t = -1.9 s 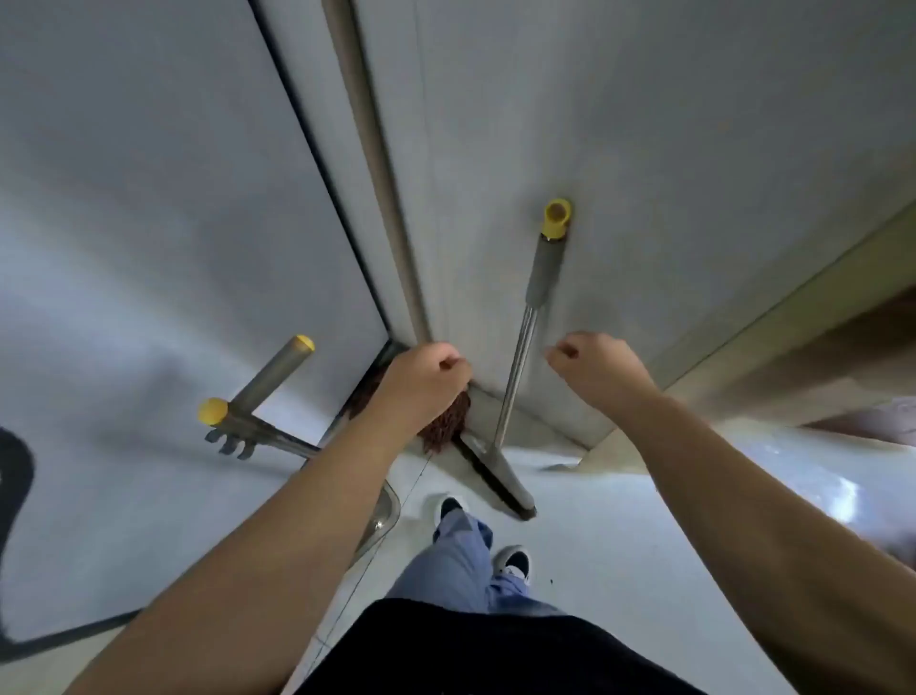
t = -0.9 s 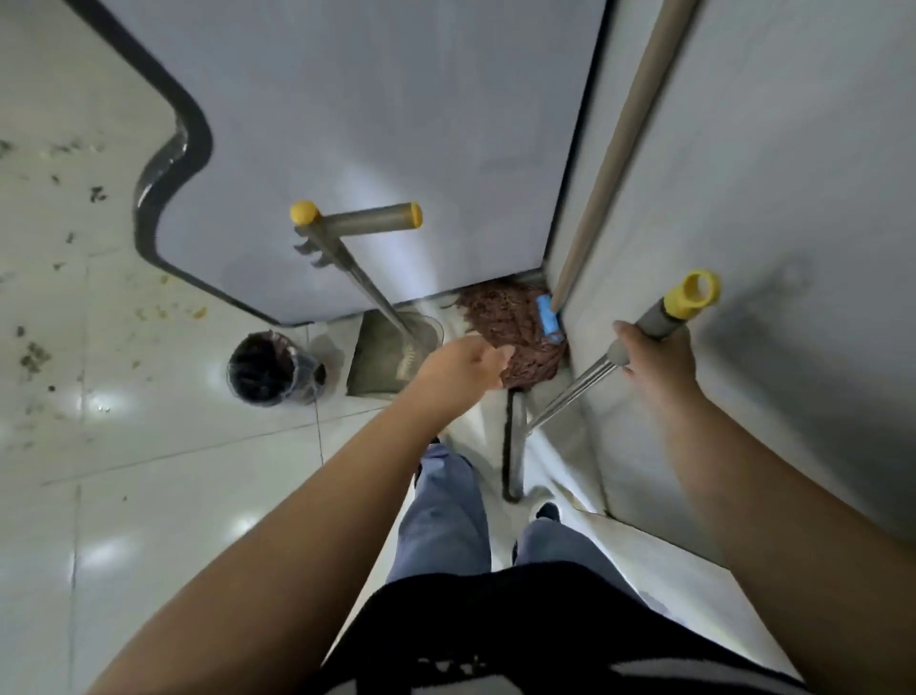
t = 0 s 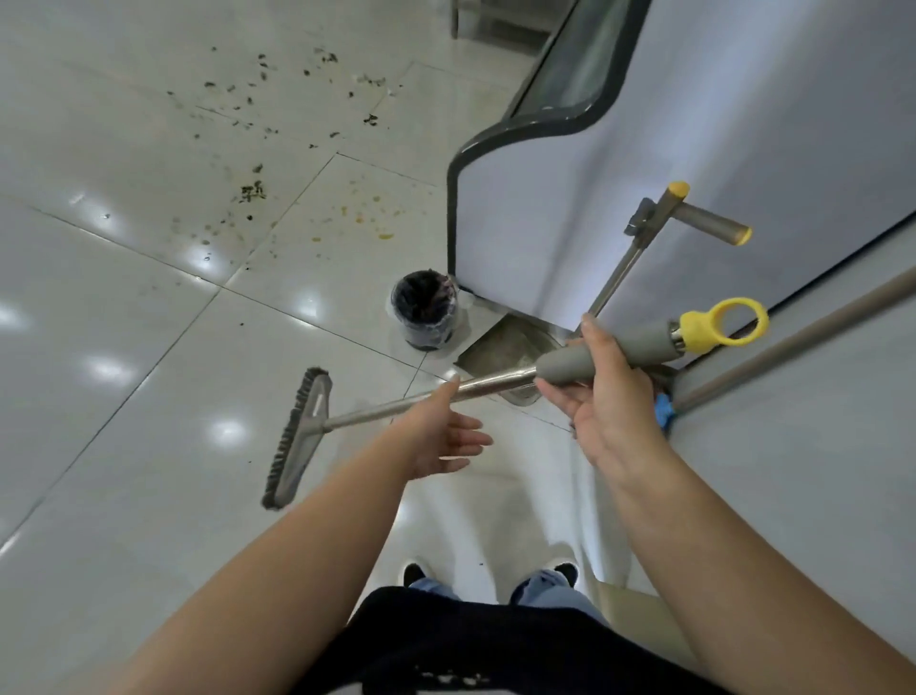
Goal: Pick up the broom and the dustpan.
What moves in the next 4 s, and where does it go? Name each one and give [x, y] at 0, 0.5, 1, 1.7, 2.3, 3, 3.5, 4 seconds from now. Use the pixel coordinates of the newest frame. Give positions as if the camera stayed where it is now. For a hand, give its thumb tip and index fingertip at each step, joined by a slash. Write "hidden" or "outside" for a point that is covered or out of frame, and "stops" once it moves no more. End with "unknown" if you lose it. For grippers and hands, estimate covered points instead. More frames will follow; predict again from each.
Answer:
gray broom with yellow loop: [472, 388] [314, 412] [375, 431] [566, 383] [663, 338] [737, 325] [712, 303] [548, 295]
long-handled gray dustpan: [522, 344] [522, 344] [522, 344] [522, 344] [522, 344] [669, 284] [625, 289] [463, 404]
left hand: [460, 374]/[481, 425] [368, 384]/[384, 393] [442, 419]/[469, 442] [547, 373]/[545, 382] [675, 239]/[691, 273] [690, 223]/[685, 231] [600, 209]/[592, 244] [372, 250]/[367, 323]
right hand: [575, 318]/[573, 336] [445, 370]/[383, 449] [431, 381]/[460, 474] [606, 344]/[639, 408] [697, 332]/[735, 354] [762, 305]/[811, 329] [741, 273]/[783, 271] [577, 253]/[614, 248]

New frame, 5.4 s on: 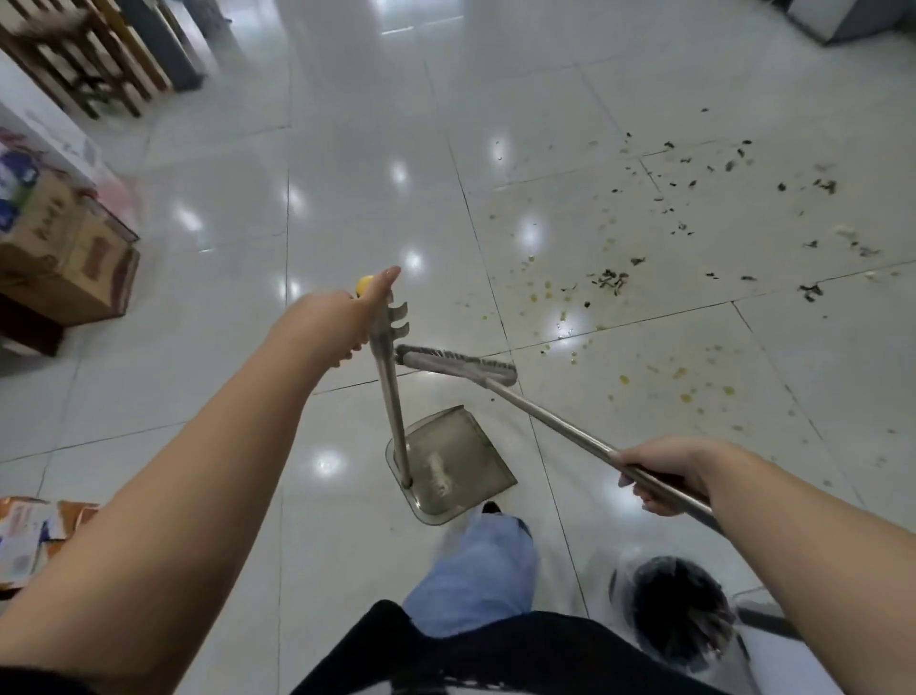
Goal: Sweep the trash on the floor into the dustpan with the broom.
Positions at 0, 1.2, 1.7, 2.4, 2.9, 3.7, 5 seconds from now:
gray broom with yellow loop: [558, 424] [583, 256] [615, 264] [591, 270] [612, 249] [696, 157] [691, 90]
long-handled gray dustpan: [438, 459] [457, 388] [453, 392] [456, 395] [468, 388] [476, 353] [547, 238]
left hand: [400, 269]/[364, 345] [553, 110]/[519, 142] [540, 125]/[506, 152] [547, 129]/[519, 176] [603, 103]/[572, 138] [648, 65]/[625, 84] outside/[567, 10]
right hand: [607, 460]/[627, 492] [622, 267]/[646, 273] [655, 271]/[663, 279] [632, 289]/[629, 295] [649, 254]/[643, 264] [738, 164]/[726, 172] [718, 109]/[717, 106]

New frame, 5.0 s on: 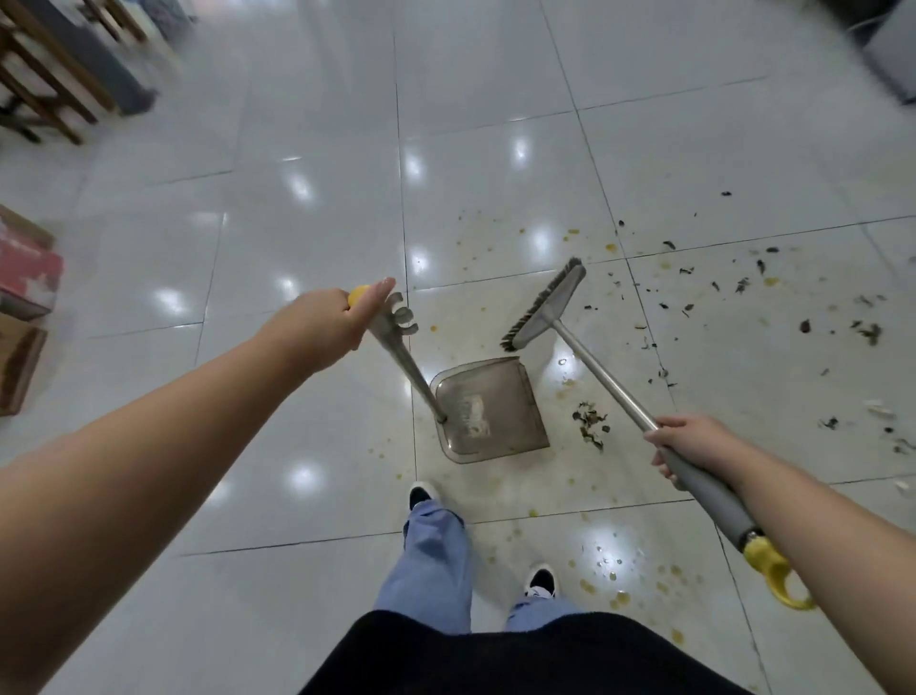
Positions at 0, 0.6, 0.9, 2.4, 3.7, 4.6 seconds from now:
gray broom with yellow loop: [613, 387] [536, 300] [550, 275] [624, 206] [645, 284] [667, 284]
long-handled gray dustpan: [472, 407] [360, 233] [402, 174] [562, 78] [568, 100] [580, 91]
scattered food scraps: [687, 351] [687, 351] [687, 351] [687, 351] [713, 315] [739, 258]
left hand: [392, 283]/[350, 345] [388, 113]/[345, 161] [424, 39]/[382, 97] [674, 26]/[618, 42] [695, 58]/[660, 92] [717, 102]/[655, 102]
right hand: [645, 439]/[646, 432] [548, 348]/[548, 356] [555, 312]/[559, 320] [622, 228]/[617, 224] [639, 306]/[644, 311] [650, 299]/[652, 312]

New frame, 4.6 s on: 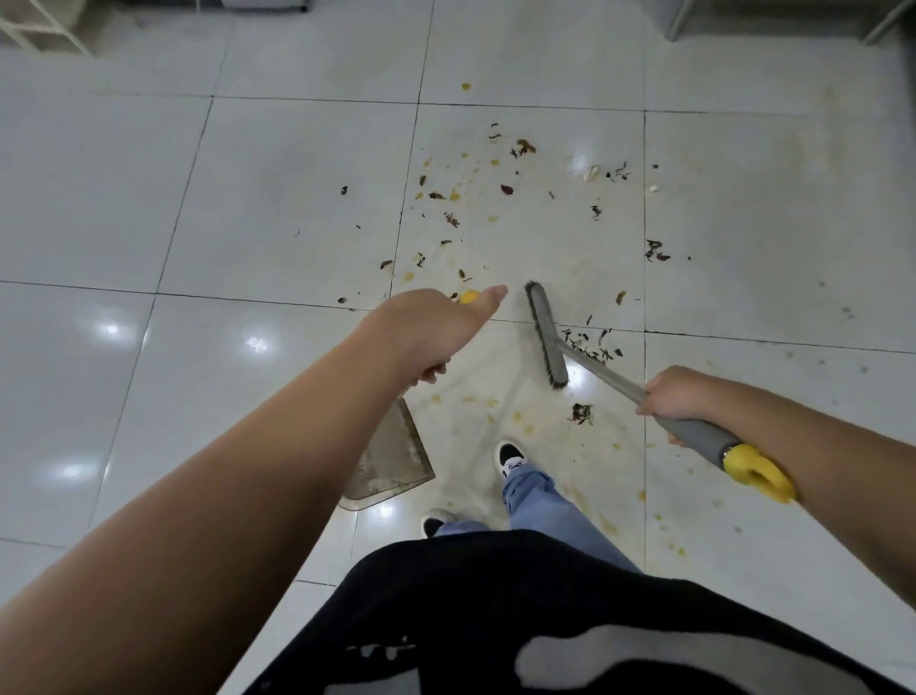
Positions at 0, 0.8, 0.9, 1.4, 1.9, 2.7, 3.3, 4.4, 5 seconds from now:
gray broom with yellow loop: [613, 378] [663, 502] [659, 472] [682, 364] [673, 408] [495, 359] [300, 303] [317, 255] [407, 231]
long-handled gray dustpan: [389, 456] [381, 461] [396, 442] [431, 366] [398, 400] [213, 514] [71, 359] [95, 253] [79, 263]
scattered food scraps: [572, 279] [595, 288] [595, 288] [610, 278] [553, 257] [553, 257] [553, 257] [553, 257] [453, 182]
left hand: [506, 289]/[449, 353] [547, 322]/[466, 360] [552, 303]/[470, 347] [562, 229]/[495, 283] [544, 240]/[473, 295] outside/[78, 351] [13, 187]/outside [160, 128]/[127, 211] [155, 119]/[115, 212]
right hand: [640, 410]/[654, 412] [686, 519]/[692, 526] [676, 489]/[687, 495] [701, 391]/[706, 399] [674, 442]/[686, 462] [525, 383]/[529, 401] [332, 317]/[332, 313] [352, 269]/[345, 262] [428, 252]/[430, 259]

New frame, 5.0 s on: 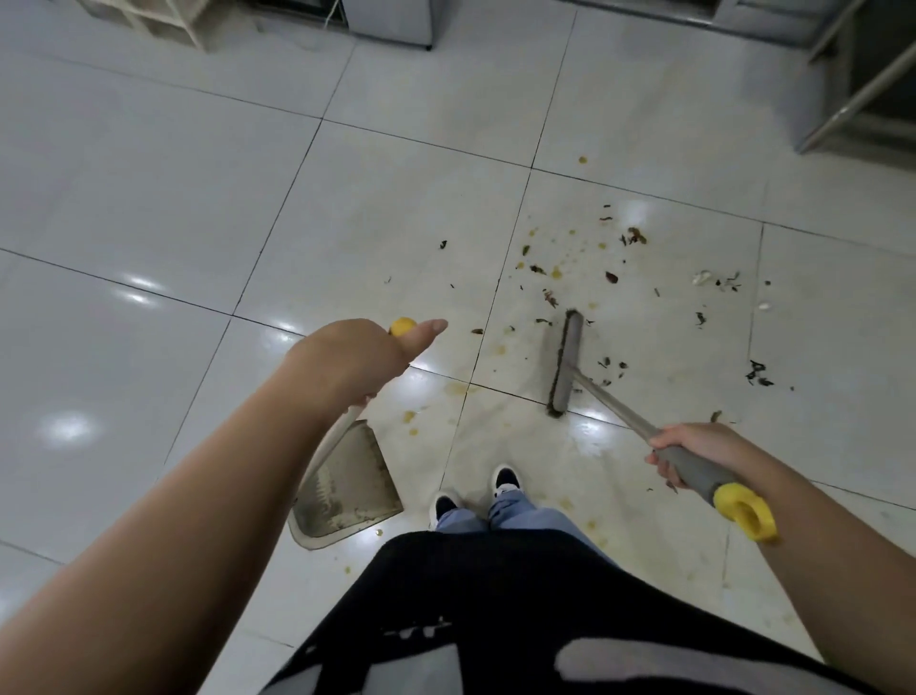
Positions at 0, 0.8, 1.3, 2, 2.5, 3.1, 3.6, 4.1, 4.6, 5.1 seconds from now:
gray broom with yellow loop: [618, 408] [610, 358] [624, 302] [436, 136] [476, 160] [558, 148] [526, 150] [606, 178] [575, 175] [668, 200]
long-handled gray dustpan: [343, 481] [401, 380] [463, 287] [273, 88] [322, 40] [402, 35] [413, 31] [435, 39] [445, 35] [527, 22]
scattered food scraps: [630, 322] [638, 304] [639, 306] [639, 306] [639, 306] [639, 306] [639, 306] [646, 153] [649, 153] [690, 180]
left hand: [452, 318]/[369, 399] [478, 243]/[423, 281] [489, 178]/[431, 214] outside/[286, 24] outside outside outside outside/[488, 3] outside/[482, 10] outside
right hand: [647, 445]/[646, 452] [642, 379]/[636, 396] [677, 327]/[678, 324] [457, 160]/[455, 160] [495, 178]/[495, 187] [579, 169]/[577, 175] [540, 161]/[540, 163] [624, 206]/[620, 204] [596, 190]/[597, 195] [691, 226]/[685, 231]

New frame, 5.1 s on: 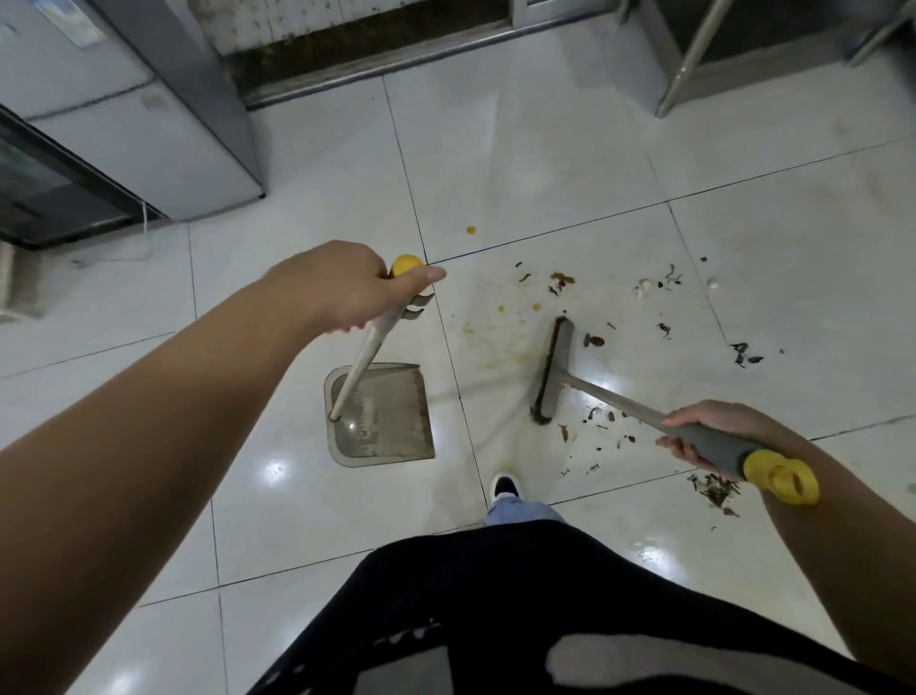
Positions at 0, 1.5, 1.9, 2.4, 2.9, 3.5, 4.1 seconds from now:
gray broom with yellow loop: [618, 403] [582, 215] [629, 261] [548, 241] [632, 328] [701, 406] [723, 455]
long-handled gray dustpan: [376, 410] [440, 93] [467, 110] [463, 124] [482, 135] [600, 255] [557, 248]
scattered food scraps: [630, 373] [623, 208] [655, 234] [661, 253] [661, 304] [780, 387] [769, 425]
left hand: [443, 270]/[372, 318] outside/[472, 30] [572, 17]/[489, 62] [576, 24]/[505, 63] [597, 88]/[509, 106] [751, 267]/[653, 238] [724, 260]/[626, 231]
right hand: [660, 428]/[660, 447] [591, 227]/[587, 250] [637, 289]/[629, 291] [560, 256]/[545, 257] [669, 353]/[657, 350] [717, 449]/[721, 459] [735, 485]/[731, 494]

